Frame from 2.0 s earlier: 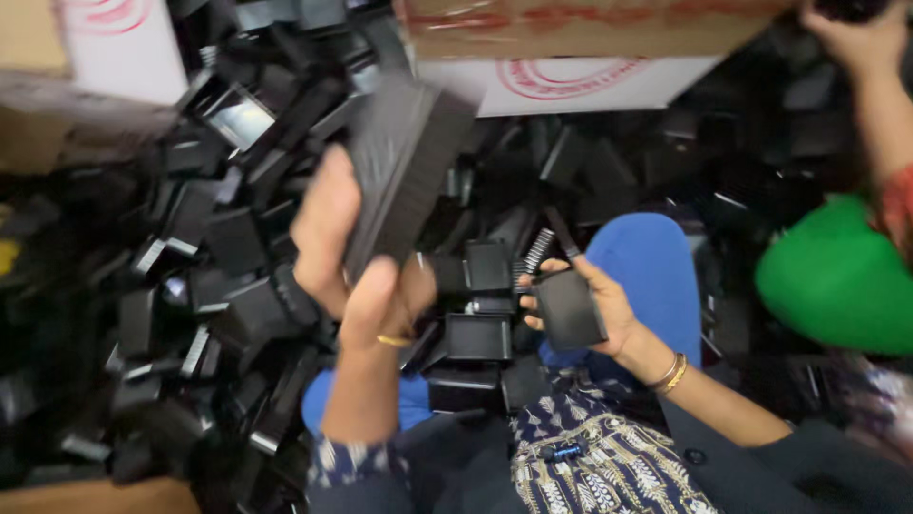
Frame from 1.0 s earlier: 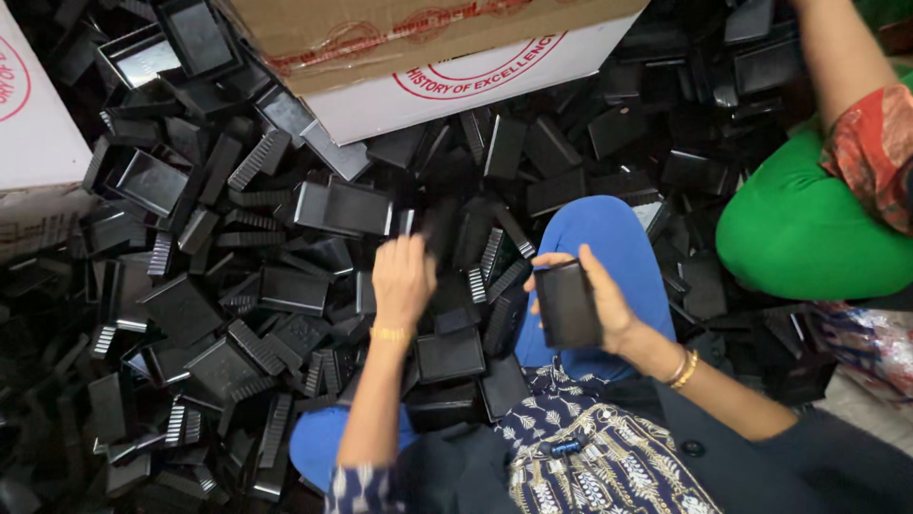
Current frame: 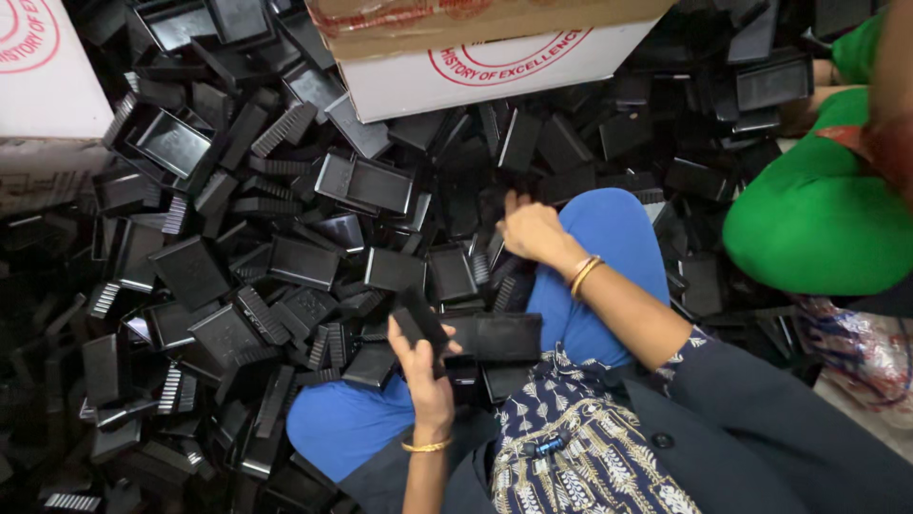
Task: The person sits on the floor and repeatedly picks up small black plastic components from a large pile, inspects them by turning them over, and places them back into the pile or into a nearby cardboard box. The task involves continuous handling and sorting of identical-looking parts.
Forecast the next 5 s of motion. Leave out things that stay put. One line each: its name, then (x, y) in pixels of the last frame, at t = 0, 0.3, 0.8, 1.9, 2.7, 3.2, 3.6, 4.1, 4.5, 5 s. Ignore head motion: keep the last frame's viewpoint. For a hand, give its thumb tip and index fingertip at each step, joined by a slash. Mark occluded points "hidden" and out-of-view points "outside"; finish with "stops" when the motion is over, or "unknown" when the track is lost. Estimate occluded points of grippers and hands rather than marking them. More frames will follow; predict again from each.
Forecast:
black plastic tray: (421, 328) (442, 320) (461, 335) hidden hidden hidden hidden hidden hidden hidden
black plastic tray: hidden (478, 254) (486, 310) hidden hidden hidden hidden hidden hidden hidden
black plastic tray: hidden hidden hidden hidden hidden (482, 290) (505, 298) (518, 260) hidden hidden
black ribbed plastic tray: hidden hidden hidden hidden (523, 230) (519, 260) (524, 285) (523, 256) hidden hidden
left hand: (423, 341)/(401, 307) (450, 345)/(423, 300) (480, 356)/(449, 312) (412, 291)/(406, 276) (462, 214)/(454, 210) (520, 306)/(481, 242) (537, 318)/(477, 267) (498, 297)/(476, 266) (431, 292)/(371, 270) (417, 297)/(406, 284)
right hand: (495, 226)/(508, 194) (485, 245)/(493, 218) (481, 358)/(452, 282) unknown

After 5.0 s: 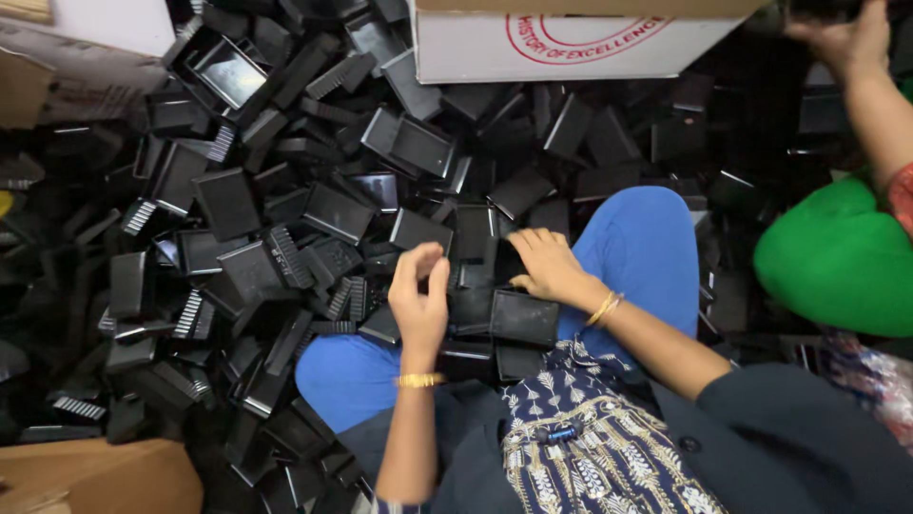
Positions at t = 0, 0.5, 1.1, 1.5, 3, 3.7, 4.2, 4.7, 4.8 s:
black plastic tray: (514, 257) (532, 252) (636, 255) (597, 276) hidden hidden hidden hidden hidden
black plastic tray: (475, 233) (490, 230) (552, 222) (588, 310) hidden hidden hidden hidden hidden
black plastic case: hidden hidden hidden hidden (492, 279) (492, 279) (515, 285) hidden hidden
left hand: (443, 267)/(435, 253) (490, 201)/(477, 181) (541, 247)/(533, 206) (592, 338)/(579, 280) (514, 335)/(480, 310) (495, 336)/(488, 321) (504, 308)/(486, 281) (491, 313)/(469, 285) (492, 314)/(480, 291)
right hand: (512, 283)/(508, 233) (529, 283)/(536, 224) (631, 288)/(659, 248) (594, 343)/(600, 249) outside (504, 268)/(506, 218) (519, 289)/(508, 250) unknown

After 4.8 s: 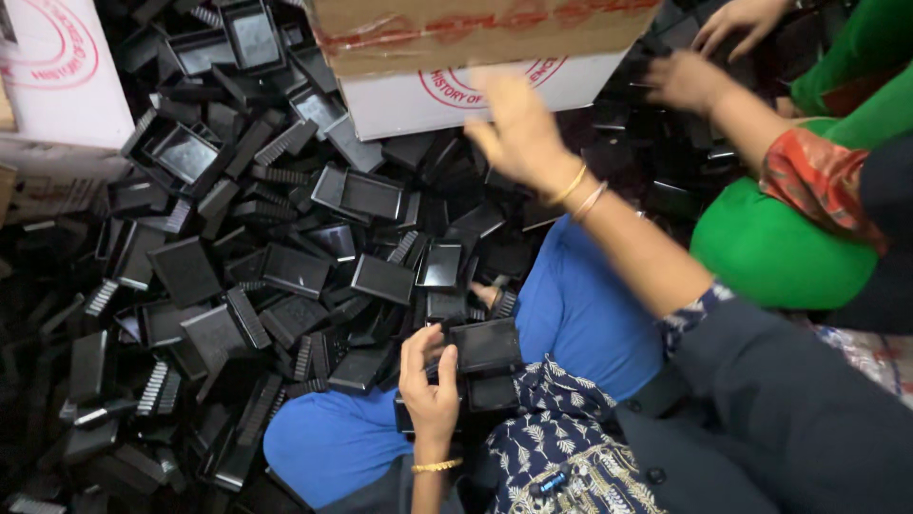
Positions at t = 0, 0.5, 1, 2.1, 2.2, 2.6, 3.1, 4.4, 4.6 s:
black plastic tray: (441, 266) (434, 266) (450, 232) hidden hidden hidden hidden hidden hidden
black plastic tray: (501, 160) (487, 149) (486, 205) hidden hidden hidden hidden hidden hidden
black ribbed plastic tray: hidden hidden hidden (466, 223) (466, 223) (469, 221) (416, 254) hidden hidden
black plastic tray: hidden hidden hidden (547, 207) (547, 207) (537, 198) (483, 216) hidden hidden
left hand: (450, 346)/(435, 324) (483, 251)/(471, 228) (469, 236)/(440, 208) (427, 256)/(407, 238) (441, 246)/(430, 233) (482, 243)/(461, 216) (442, 273)/(391, 225) (435, 303)/(398, 277) (456, 299)/(425, 281)
right hand: (472, 126)/(483, 72) (476, 163)/(507, 117) (500, 213)/(496, 185) unknown

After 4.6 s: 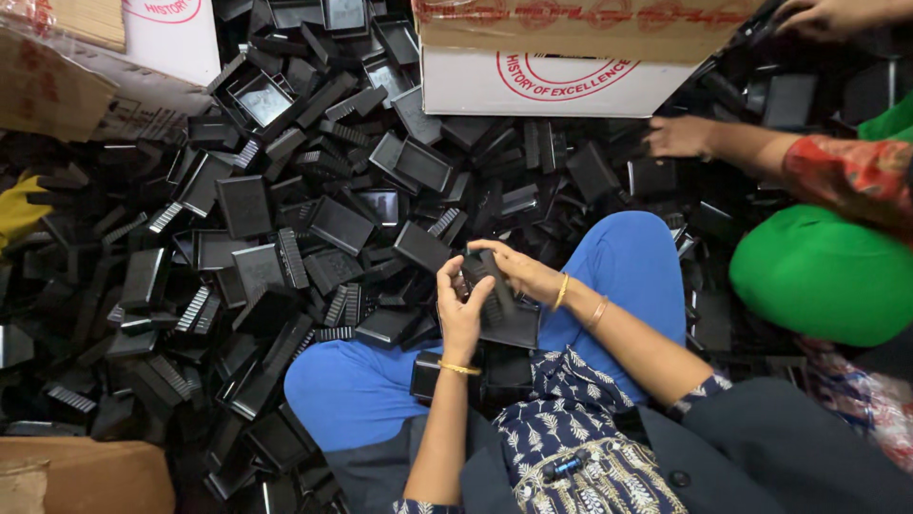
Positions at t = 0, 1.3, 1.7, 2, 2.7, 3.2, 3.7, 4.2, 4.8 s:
black ribbed plastic case: (485, 283) (494, 250) (482, 255) (488, 258) hidden hidden hidden hidden hidden
left hand: (489, 280)/(462, 258) (495, 286)/(470, 259) (481, 287)/(463, 269) (472, 288)/(457, 263) (463, 273)/(452, 257) (505, 290)/(477, 260) (492, 290)/(466, 247) (508, 281)/(474, 245) (507, 291)/(481, 249)
right hand: (492, 262)/(472, 244) (513, 243)/(497, 220) (502, 263)/(492, 228) (508, 262)/(505, 235) (565, 46)/(578, 43) (528, 273)/(496, 241) (520, 277)/(489, 219) (509, 281)/(482, 231) (511, 279)/(489, 236)

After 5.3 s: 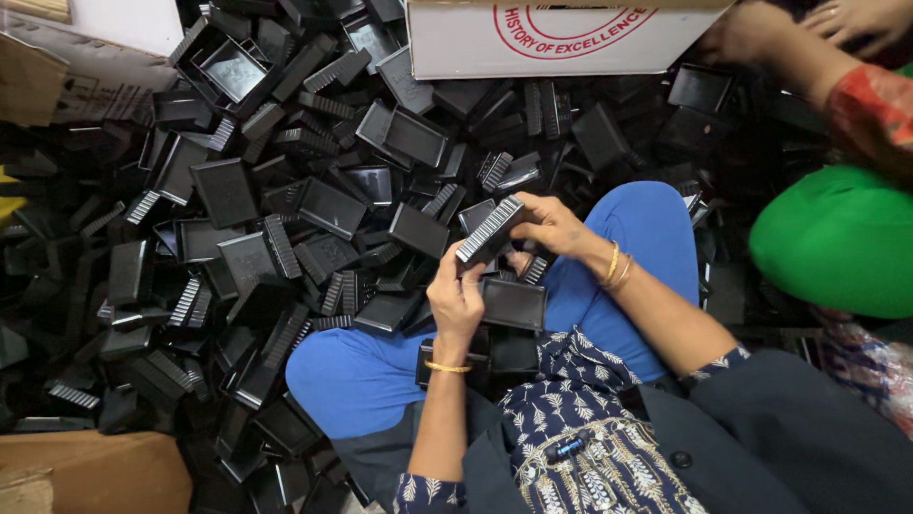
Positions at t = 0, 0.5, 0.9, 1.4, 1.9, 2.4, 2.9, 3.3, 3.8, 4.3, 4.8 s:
black plastic tray: hidden (488, 260) (480, 271) (414, 285) (373, 311) (381, 303) (426, 281) (450, 280) (462, 275) hidden hidden
black plastic tray: hidden (484, 226) (484, 226) (484, 226) (484, 226) (468, 234) (450, 264) (454, 271) (467, 273) hidden hidden
left hand: (476, 261)/(464, 237) (495, 254)/(466, 230) (499, 271)/(480, 239) (384, 291)/(393, 252) (337, 312)/(369, 273) (347, 309)/(375, 270) (440, 286)/(408, 258) (471, 309)/(433, 277) (469, 297)/(439, 269) (410, 211)/(378, 189) (425, 230)/(391, 201)
right hand: (508, 233)/(493, 209) (529, 61)/(553, 41) (491, 194)/(483, 154) (487, 183)/(487, 148) unknown

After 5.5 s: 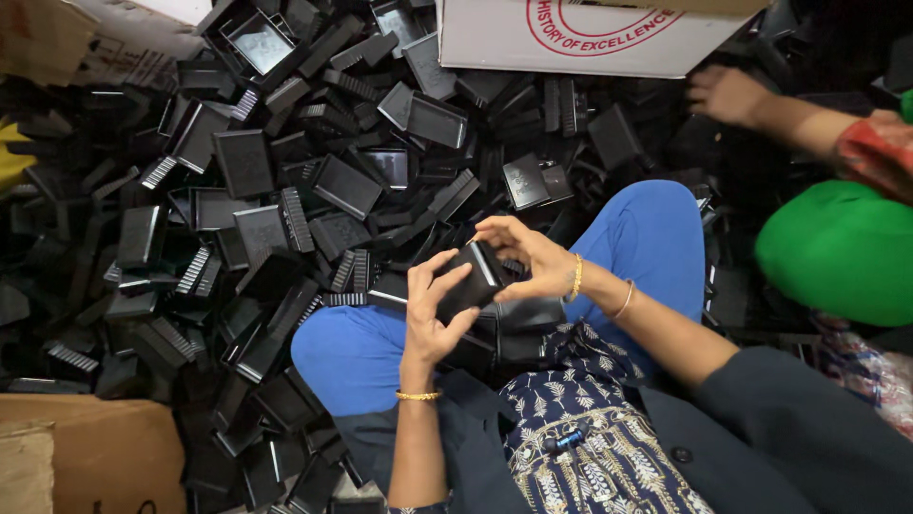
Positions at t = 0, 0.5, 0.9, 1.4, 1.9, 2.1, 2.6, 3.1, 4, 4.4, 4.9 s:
black plastic tray: (531, 311) (531, 311) (531, 311) (533, 297) (440, 273) (429, 272) (424, 272) (411, 245) (520, 241) (533, 242) (537, 242)
black plastic tray: (525, 181) (525, 181) (525, 181) (525, 181) (525, 181) (523, 179) (517, 173) (502, 212) (508, 214) (518, 218) (521, 207)
left hand: (475, 312)/(465, 266) (470, 289)/(449, 262) (455, 280)/(426, 249) (535, 330)/(526, 268) (448, 286)/(417, 270) (427, 287)/(404, 273) (410, 293)/(397, 281) (416, 267)/(408, 248) (534, 271)/(514, 231) (567, 284)/(521, 227) (515, 270)/(498, 242)
right hand: (500, 301)/(478, 229) (498, 274)/(485, 223) (575, 70)/(582, 40) (510, 243)/(505, 221) (517, 235)/(500, 213) (501, 209)/(492, 180) (510, 189)/(514, 140) (518, 185)/(515, 171) (554, 211)/(528, 194) (563, 220)/(543, 197) (600, 199)/(557, 212)

